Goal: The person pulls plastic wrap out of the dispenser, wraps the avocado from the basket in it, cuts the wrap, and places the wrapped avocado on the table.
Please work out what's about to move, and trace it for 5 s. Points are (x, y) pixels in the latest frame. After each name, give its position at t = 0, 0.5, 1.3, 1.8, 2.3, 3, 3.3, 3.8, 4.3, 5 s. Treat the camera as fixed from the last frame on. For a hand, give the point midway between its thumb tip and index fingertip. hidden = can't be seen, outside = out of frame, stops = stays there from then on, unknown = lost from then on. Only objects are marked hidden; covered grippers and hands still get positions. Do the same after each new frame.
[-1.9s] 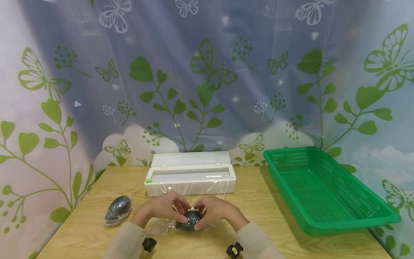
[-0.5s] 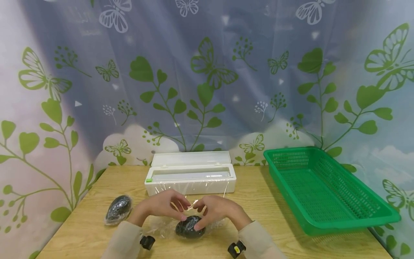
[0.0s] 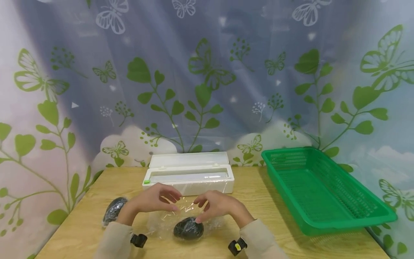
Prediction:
left hand: (181, 198) (161, 180) (154, 176) stops
right hand: (196, 207) (200, 205) (203, 203) (203, 204) (203, 204) (201, 201) (201, 200) (193, 194) (171, 178) unknown

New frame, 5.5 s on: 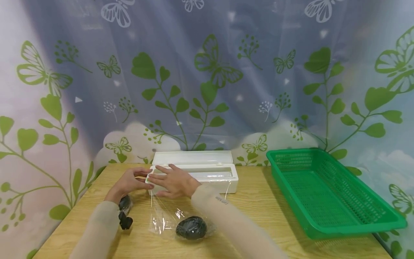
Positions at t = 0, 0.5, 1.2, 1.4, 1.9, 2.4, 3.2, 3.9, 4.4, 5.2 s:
small green slide cutter: (149, 180) (153, 180) (159, 179) (163, 179) (169, 179) (174, 179) hidden hidden (196, 178) (209, 178)
right hand: (155, 183) (160, 185) (167, 183) (170, 183) (176, 183) (181, 182) unknown

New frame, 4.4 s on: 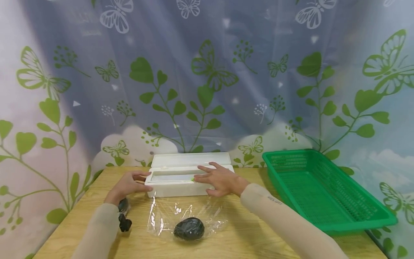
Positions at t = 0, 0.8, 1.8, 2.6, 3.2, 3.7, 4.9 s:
small green slide cutter: (193, 180) (207, 179) (213, 179) (214, 179) (218, 179) (221, 178) (227, 178)
right hand: (201, 182) (212, 180) (219, 179) (221, 178) (224, 178) (228, 178) unknown

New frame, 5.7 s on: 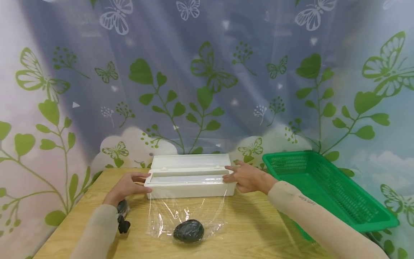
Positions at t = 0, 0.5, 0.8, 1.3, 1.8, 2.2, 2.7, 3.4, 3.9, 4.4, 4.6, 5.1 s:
sheet of clear plastic wrap: (187, 214) (187, 214) (187, 214) (187, 214) (187, 214) (187, 214) (187, 214) (189, 227) stops
left hand: (155, 179) (154, 179) (154, 179) (154, 180) (152, 175) (172, 192) (187, 210) (188, 218) (190, 216) stops
right hand: (230, 178) (227, 182) (229, 181) (228, 180) (219, 181) (211, 194) (208, 207) (196, 220) (195, 220) (196, 218) (196, 215) (196, 219)

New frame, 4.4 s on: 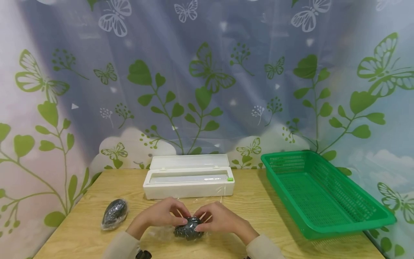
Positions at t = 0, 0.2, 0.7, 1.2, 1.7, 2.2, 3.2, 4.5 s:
dark avocado: (189, 229) (190, 229) (189, 228) (191, 224) (190, 223) (190, 223) (191, 224) (192, 219)

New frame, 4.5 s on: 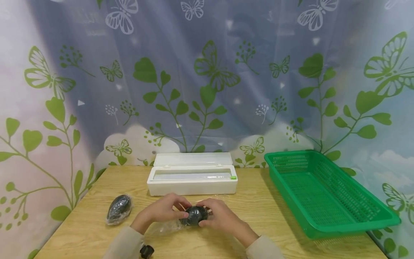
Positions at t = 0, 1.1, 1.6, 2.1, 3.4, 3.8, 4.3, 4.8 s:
dark avocado: (195, 216) (195, 219) (196, 222) (197, 219) (200, 223) (200, 225) (200, 226) (201, 221)
sheet of clear plastic wrap: (190, 219) (192, 221) (192, 223) (199, 225) (201, 231) (200, 233) (201, 234) (201, 230)
left hand: (192, 208) (194, 211) (195, 210) (188, 186) (198, 208) (197, 213) stops
right hand: (198, 210) (198, 213) (199, 213) (201, 213) (201, 210) (202, 215) (203, 218) (205, 214)

